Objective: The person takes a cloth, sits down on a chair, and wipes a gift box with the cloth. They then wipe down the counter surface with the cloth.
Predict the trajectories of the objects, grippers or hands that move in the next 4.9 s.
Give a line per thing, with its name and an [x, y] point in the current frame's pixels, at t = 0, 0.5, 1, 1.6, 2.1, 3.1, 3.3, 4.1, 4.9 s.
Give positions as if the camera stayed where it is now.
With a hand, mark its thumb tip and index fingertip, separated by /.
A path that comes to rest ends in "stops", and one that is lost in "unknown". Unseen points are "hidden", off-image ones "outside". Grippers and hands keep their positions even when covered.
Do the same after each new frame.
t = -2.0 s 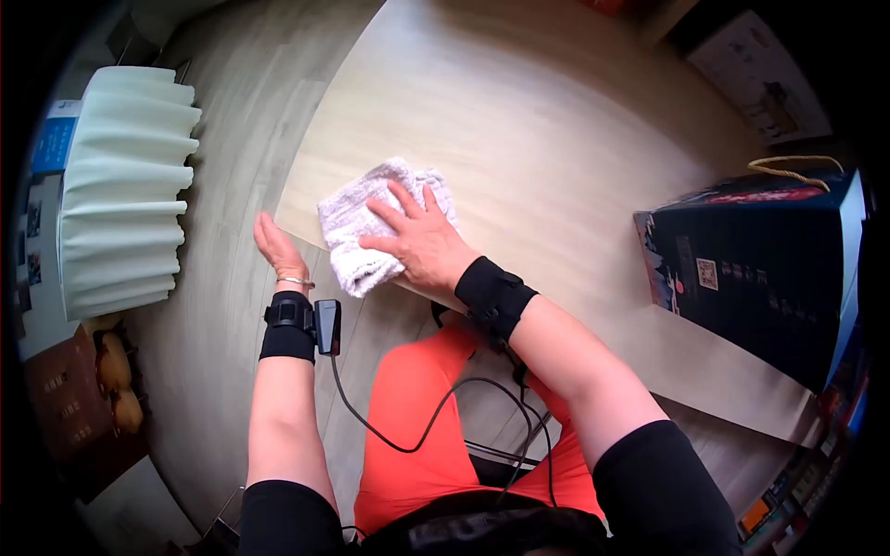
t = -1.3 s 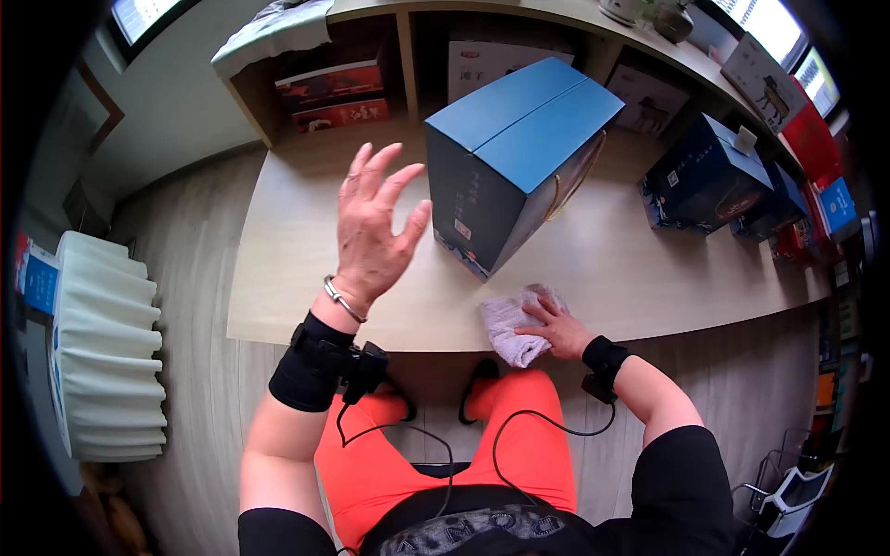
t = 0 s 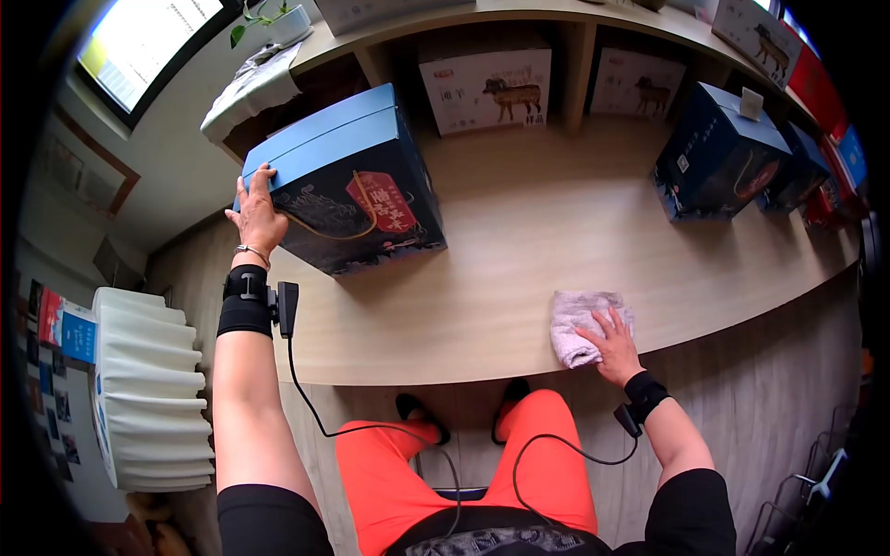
pale pink cloth: [588, 327] [588, 325] [586, 322] [524, 235] [474, 148] [621, 205] [546, 246] [584, 287] [519, 409]
left hand: [270, 214]/[273, 170] [276, 195]/[281, 153] [280, 193]/[273, 145] [453, 290]/[436, 268] [454, 284]/[441, 259] [456, 282]/[444, 256] [455, 283]/[442, 258] [381, 343]/[360, 328] [343, 398]/[356, 383]
right hand: [603, 360]/[580, 330] [602, 359]/[580, 330] [595, 359]/[578, 326] [519, 268]/[514, 235] [471, 168]/[468, 147] [610, 229]/[618, 203] [545, 280]/[536, 245] [570, 317]/[577, 286] [543, 432]/[520, 416]

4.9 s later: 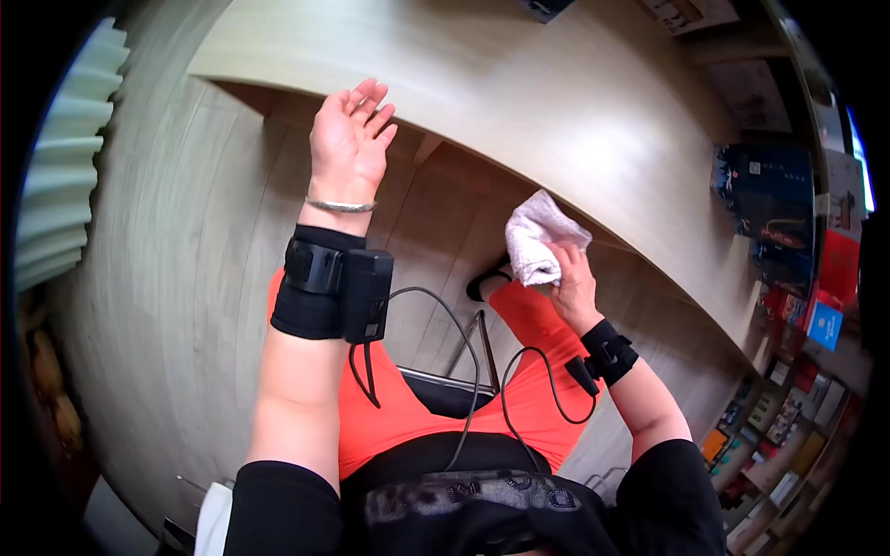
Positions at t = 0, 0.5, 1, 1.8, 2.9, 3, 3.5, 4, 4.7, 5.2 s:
pale pink cloth: [542, 236] hidden hidden [428, 196] [301, 97] [293, 112] [393, 143] [425, 173] [473, 227] [480, 230]
left hand: [345, 92]/[375, 82] [330, 109]/[345, 109] [303, 125]/[322, 123] [310, 123]/[325, 119] [282, 143]/[288, 134] [284, 140]/[290, 133] [302, 121]/[313, 114] [332, 110]/[339, 109] [397, 85]/[361, 95] [408, 85]/[384, 80]
right hand: [553, 278]/[544, 244] [544, 201]/[556, 194] [529, 193]/[539, 189] [416, 196]/[420, 194] [307, 120]/[307, 114] [306, 123]/[293, 114] [396, 146]/[392, 128] [426, 167]/[424, 157] [488, 221]/[487, 222] [482, 173]/[490, 158]

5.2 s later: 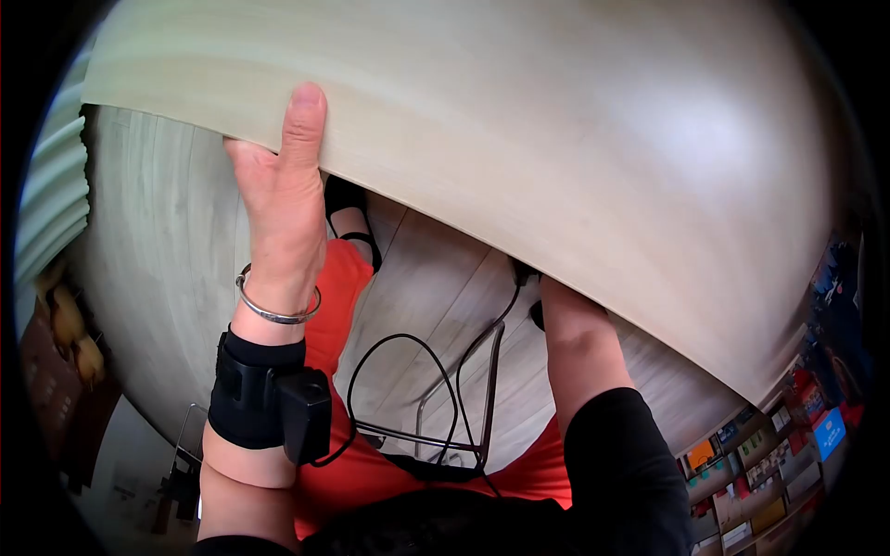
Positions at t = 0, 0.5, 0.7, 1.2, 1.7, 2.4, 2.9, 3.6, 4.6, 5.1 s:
pale pink cloth: [503, 272] [510, 287] [617, 356] hidden hidden [528, 453] [608, 441] [730, 438] [849, 190] hidden
black chair with chrome frame: [424, 466] [424, 466] [424, 466] [433, 474] [499, 526] [461, 475] [616, 490] [674, 477] stops
left hand: [311, 85]/[291, 56] [321, 90]/[278, 80] [302, 81]/[281, 79] [305, 91]/[258, 80] [687, 249]/[714, 137] [648, 201]/[700, 90] [676, 228]/[710, 106] [771, 187]/[757, 83] [766, 249]/[797, 199] [763, 251]/[790, 192]
right hand: [531, 159]/[547, 137] [525, 297]/[524, 272] [647, 368]/[637, 354] [569, 396]/[554, 385] [641, 287]/[627, 273] [517, 470]/[505, 466] [607, 453]/[595, 447] [721, 446]/[718, 444] [831, 199]/[847, 185] [832, 178]/[844, 160]

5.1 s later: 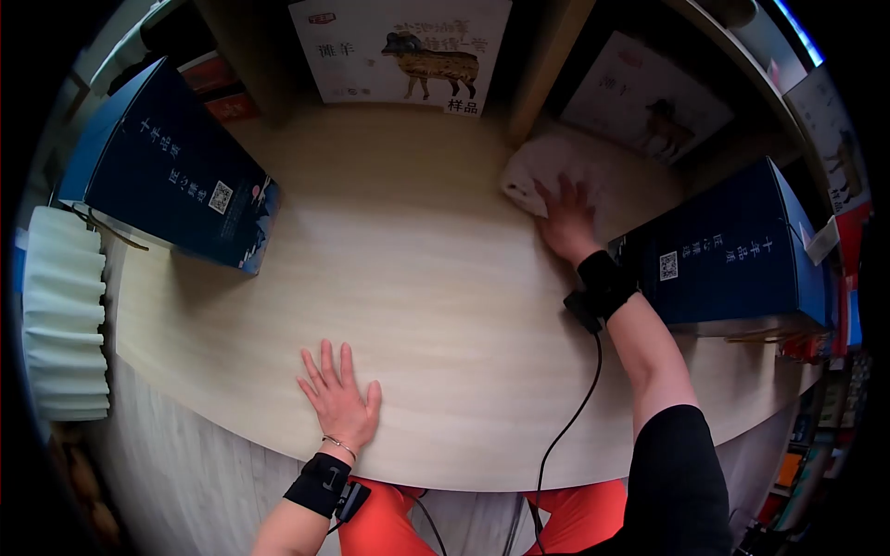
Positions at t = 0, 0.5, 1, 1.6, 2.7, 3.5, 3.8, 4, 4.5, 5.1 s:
pale pink cloth: [553, 172] [397, 173] [537, 392] [452, 455] [704, 419] [774, 427] [755, 483] hidden [802, 449] [800, 437]
blue gift box: [723, 257] [723, 257] [723, 257] [723, 257] [714, 253] [662, 342] [631, 405] [644, 428] [639, 418] [639, 418]
price tag stand: [823, 240] [823, 240] [823, 240] [823, 240] [823, 240] [823, 240] [823, 240] [823, 240] [719, 334] [281, 394]
left hand: [372, 389]/[342, 347] [370, 387]/[338, 347] [365, 380]/[331, 348] [256, 333]/[241, 302] [782, 238]/[751, 164] [742, 485]/[748, 419] outside outside [739, 531]/[744, 507] [265, 415]/[269, 414]
right hand: [538, 219]/[536, 183] [388, 215]/[378, 179] [531, 439]/[522, 406] [443, 491]/[427, 468] [703, 432]/[708, 423] [759, 439]/[764, 437] [744, 494]/[751, 486] unknown

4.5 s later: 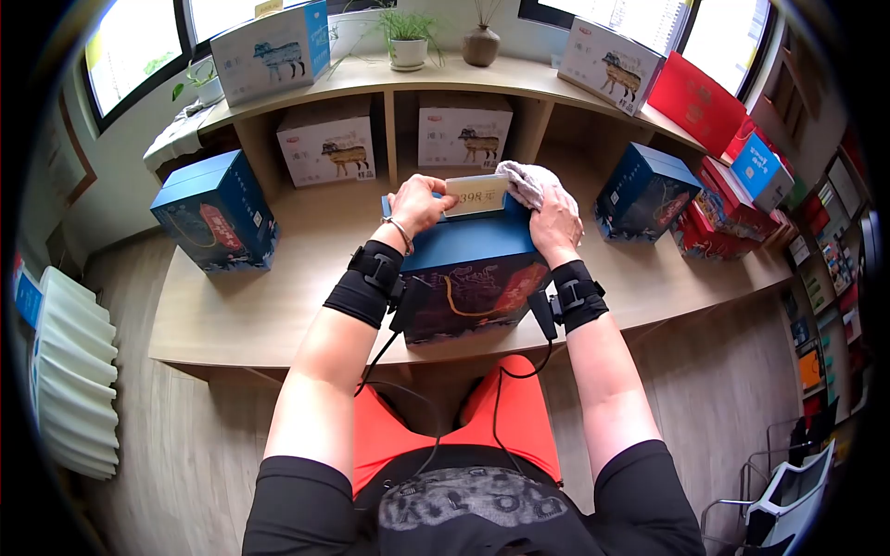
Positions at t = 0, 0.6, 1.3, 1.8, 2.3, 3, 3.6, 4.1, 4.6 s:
pale pink cloth: [537, 188] [525, 184] [528, 186] [514, 187] [415, 203] [580, 201] [545, 284] [509, 328] [528, 265]
blue gift box: [470, 267] [470, 267] [470, 267] [470, 261] [484, 256] [475, 257] [456, 257] [452, 250] [447, 262]
price tag stand: [476, 195] [285, 310] [300, 314] [299, 312] [299, 312] [299, 312] hidden hidden hidden
left hand: [456, 201]/[448, 194] [275, 316]/[277, 320] [297, 335]/[288, 328] [404, 248]/[378, 217] [399, 251]/[397, 223] [405, 243]/[391, 212] [450, 237]/[441, 206] [448, 235]/[440, 201] [419, 229]/[418, 195]
right hand: [540, 205]/[547, 189] [539, 208]/[542, 183] [542, 209]/[548, 185] [513, 214]/[524, 190] [436, 227]/[419, 201] [576, 217]/[571, 214] [535, 298]/[530, 283] [504, 332]/[499, 324] [523, 289]/[518, 280]

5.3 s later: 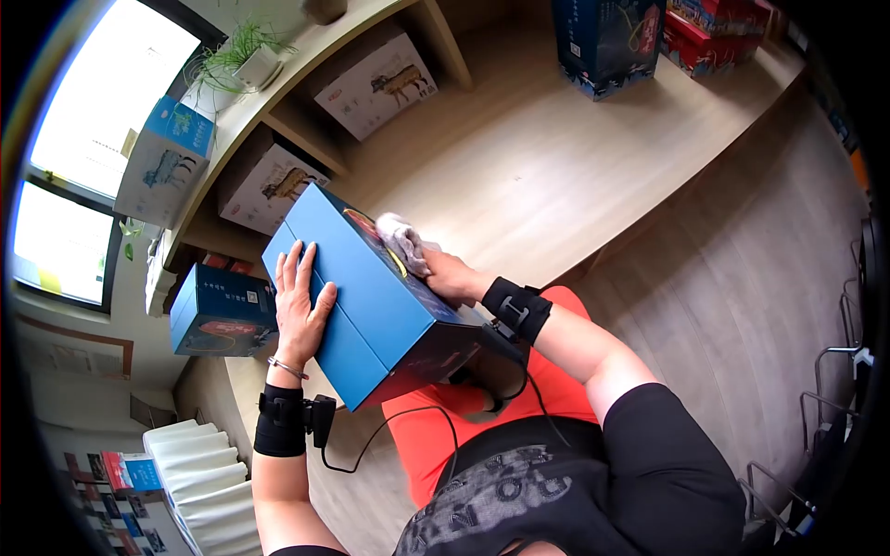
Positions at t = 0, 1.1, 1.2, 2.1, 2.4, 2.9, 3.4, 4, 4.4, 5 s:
pale pink cloth: [402, 242] [468, 209] [470, 237] [506, 116] [563, 140] [538, 200] [546, 248] [573, 218] [613, 209] [526, 228]
blue gift box: [373, 299] [354, 273] [351, 270] [359, 232] [355, 254] [370, 264] [379, 271] [377, 274] [365, 275] [375, 227]
left hand: [336, 284]/[313, 246] [319, 263]/[302, 228] [318, 261]/[300, 227] [320, 250]/[299, 227] [318, 254]/[299, 226] [318, 257]/[302, 223] [315, 260]/[301, 224] [316, 261]/[301, 223] [316, 262]/[302, 225] [334, 198]/[306, 186]
right hand: [430, 273]/[414, 255] [491, 237]/[467, 219] [486, 254]/[459, 248] [507, 128]/[493, 115] [558, 151]/[547, 135] [547, 223]/[522, 210] [554, 271]/[531, 264] [578, 237]/[554, 225] [622, 236]/[600, 212] [538, 251]/[512, 239]

